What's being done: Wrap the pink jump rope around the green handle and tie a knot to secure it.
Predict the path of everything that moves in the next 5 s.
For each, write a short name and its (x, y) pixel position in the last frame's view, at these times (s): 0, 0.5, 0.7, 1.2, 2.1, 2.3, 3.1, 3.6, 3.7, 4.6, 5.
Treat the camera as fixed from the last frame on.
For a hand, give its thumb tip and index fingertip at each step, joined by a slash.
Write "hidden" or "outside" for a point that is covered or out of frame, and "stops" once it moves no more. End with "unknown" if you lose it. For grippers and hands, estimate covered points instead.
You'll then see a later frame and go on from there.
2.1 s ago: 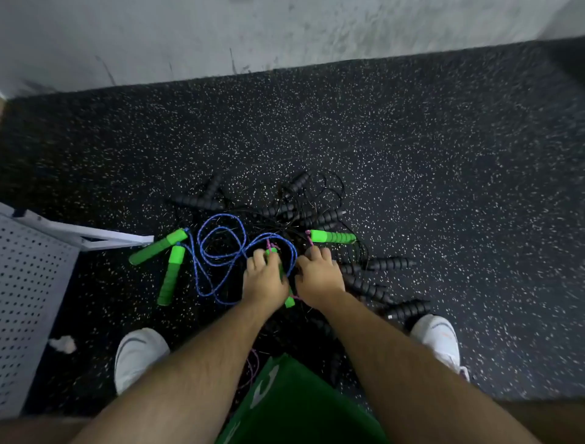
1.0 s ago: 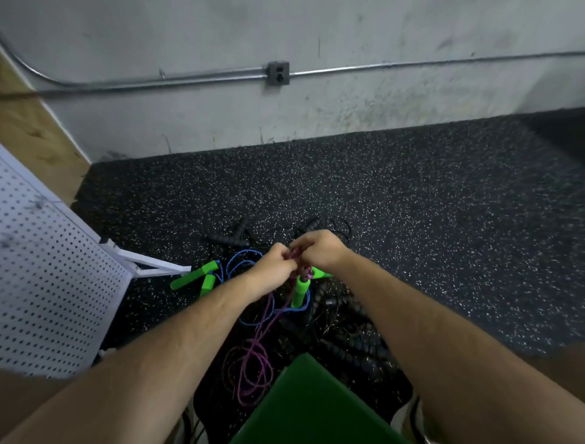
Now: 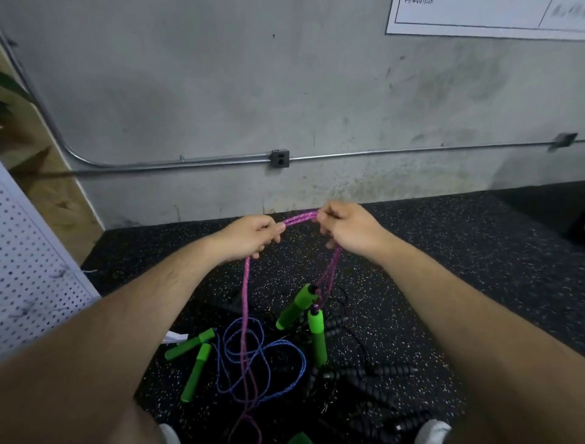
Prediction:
pink jump rope with green handles: (309, 316) (318, 318) (299, 318) (301, 292) (294, 289) (289, 287) (290, 260) (308, 277) (303, 268) (279, 232) (273, 231)
left hand: (286, 223)/(281, 240) (259, 172)/(263, 185) (273, 206)/(260, 198) (298, 233)/(306, 235) (301, 236)/(304, 237) (302, 238)/(303, 241) (281, 194)/(282, 201) (268, 261)/(297, 229) (264, 261)/(283, 226) (287, 251)/(291, 194) (277, 249)/(284, 199)
right hand: (316, 217)/(314, 225) (305, 248)/(304, 258) (304, 230)/(300, 238) (301, 208)/(299, 216) (299, 223)/(303, 231) (304, 212)/(305, 221) (273, 258)/(275, 251) (275, 266)/(282, 260) (273, 269)/(287, 252) (302, 248)/(300, 212) (294, 245)/(295, 208)

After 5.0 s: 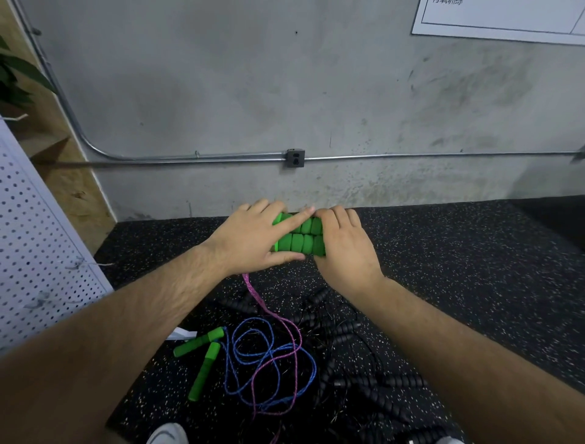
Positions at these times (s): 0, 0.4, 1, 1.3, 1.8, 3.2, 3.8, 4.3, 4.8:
pink jump rope with green handles: (298, 234) (287, 224) (291, 222) (296, 221) (297, 216) (287, 244) (298, 245) (322, 252) (289, 230)
left hand: (303, 253)/(311, 201) (287, 241)/(302, 203) (289, 249)/(302, 205) (287, 247)/(308, 207) (288, 244)/(307, 206) (274, 266)/(304, 241) (276, 264)/(302, 219) (300, 269)/(330, 225) (267, 252)/(298, 212)
right hand: (318, 250)/(321, 211) (286, 243)/(288, 223) (303, 216)/(287, 216) (307, 214)/(292, 215) (304, 214)/(288, 212) (321, 247)/(333, 257) (333, 238)/(327, 237) (347, 231)/(337, 226) (308, 265)/(305, 282)

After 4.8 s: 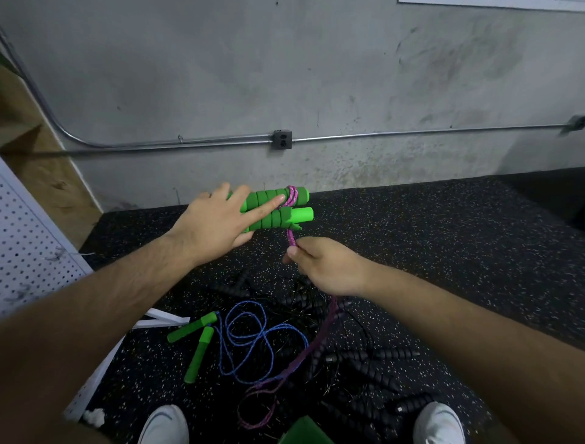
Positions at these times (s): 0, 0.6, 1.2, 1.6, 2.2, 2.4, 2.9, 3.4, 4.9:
pink jump rope with green handles: (270, 210) (295, 248) (265, 244) (267, 262) (303, 247) (287, 232) (271, 244) (301, 266) (306, 251)
left hand: (250, 234)/(278, 191) (268, 265)/(306, 226) (239, 270)/(271, 225) (249, 288)/(279, 243) (275, 267)/(293, 211) (262, 256)/(277, 204) (251, 266)/(270, 218) (276, 282)/(291, 223) (283, 269)/(285, 217)
right hand: (289, 244)/(288, 261) (325, 215)/(326, 219) (284, 282)/(288, 304) (299, 241)/(308, 249) (320, 247)/(315, 252) (294, 257)/(290, 276) (280, 251)/(297, 262) (310, 233)/(307, 234) (309, 267)/(314, 278)

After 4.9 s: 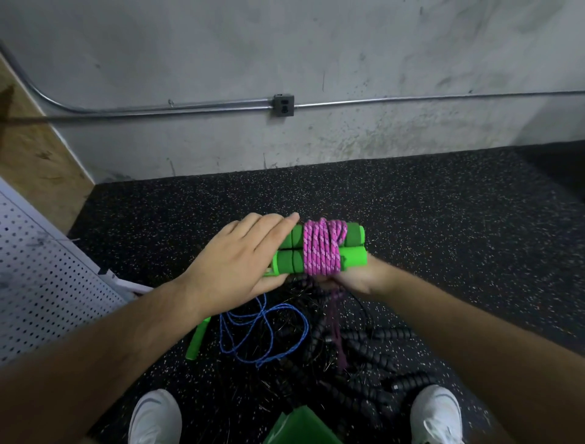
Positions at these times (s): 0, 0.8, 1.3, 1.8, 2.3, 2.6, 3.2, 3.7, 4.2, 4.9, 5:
pink jump rope with green handles: (309, 248) (289, 264) (315, 237) (264, 202) (268, 204) (271, 205) (273, 206) (274, 205) (275, 203) stops
left hand: (283, 268)/(285, 210) (261, 283)/(274, 240) (295, 259)/(286, 201) (263, 218)/(249, 181) (255, 227)/(268, 182) (261, 232)/(269, 185) (258, 236)/(269, 190) (276, 234)/(269, 189) stops
right hand: (312, 264)/(318, 279) (294, 227)/(303, 236) (315, 248)/(307, 255) (272, 231)/(270, 221) (289, 212)/(286, 200) (298, 223)/(297, 227) (285, 225)/(293, 231) (299, 218)/(298, 220) (297, 220)/(292, 218) (296, 218)/(289, 215) (293, 218)/(285, 217)

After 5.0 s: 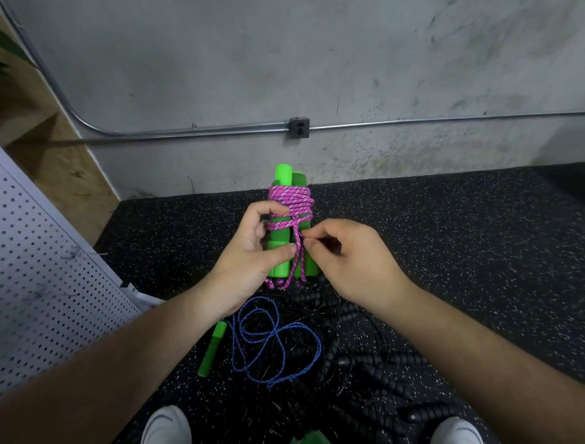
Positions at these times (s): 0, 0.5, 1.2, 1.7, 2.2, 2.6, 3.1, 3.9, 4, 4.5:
pink jump rope with green handles: (291, 221) (296, 222) (295, 220) (294, 219) (293, 214) (298, 218) (300, 218) (304, 220) (306, 223) (307, 227)
left hand: (294, 252)/(287, 214) (297, 263)/(302, 223) (301, 253)/(291, 238) (290, 257)/(288, 232) (293, 246)/(285, 227) (301, 250)/(295, 230) (296, 243)/(298, 225) (279, 234)/(280, 234) (278, 233)/(280, 233) (274, 234)/(279, 231)
right hand: (309, 239)/(301, 238) (302, 244)/(310, 253) (306, 236)/(301, 243) (301, 239)/(296, 239) (317, 234)/(307, 222) (320, 233)/(310, 229) (313, 234)/(302, 229) (282, 265)/(286, 214) (280, 267)/(285, 214) (279, 268)/(287, 227)

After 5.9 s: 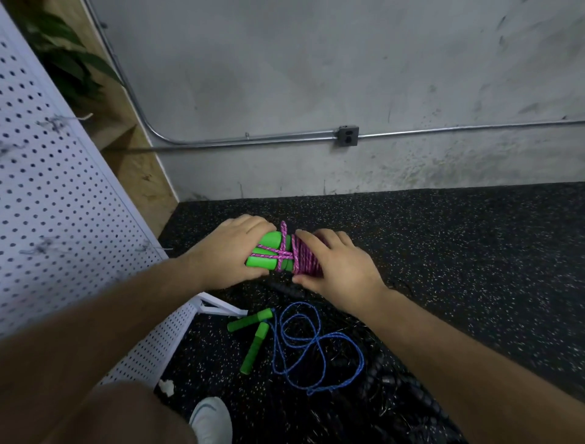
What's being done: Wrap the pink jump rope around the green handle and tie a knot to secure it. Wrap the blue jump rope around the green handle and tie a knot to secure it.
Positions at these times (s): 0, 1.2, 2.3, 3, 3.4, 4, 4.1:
pink jump rope with green handles: (292, 254) (218, 348) (212, 359) stops
blue jump rope with green handles: (258, 335) (258, 335) (271, 337) (252, 239) (287, 299) (384, 312) (367, 298)
left hand: (267, 272)/(272, 230) (204, 355)/(207, 324) (274, 343)/(269, 324) (267, 232)/(259, 224) (323, 265)/(295, 232) (362, 236)/(360, 245) (366, 236)/(363, 251)
right hand: (293, 276)/(297, 228) (234, 345)/(232, 328) (281, 343)/(282, 324) (318, 279)/(320, 292) (370, 214)/(360, 233) (418, 204)/(412, 215) (424, 207)/(419, 215)

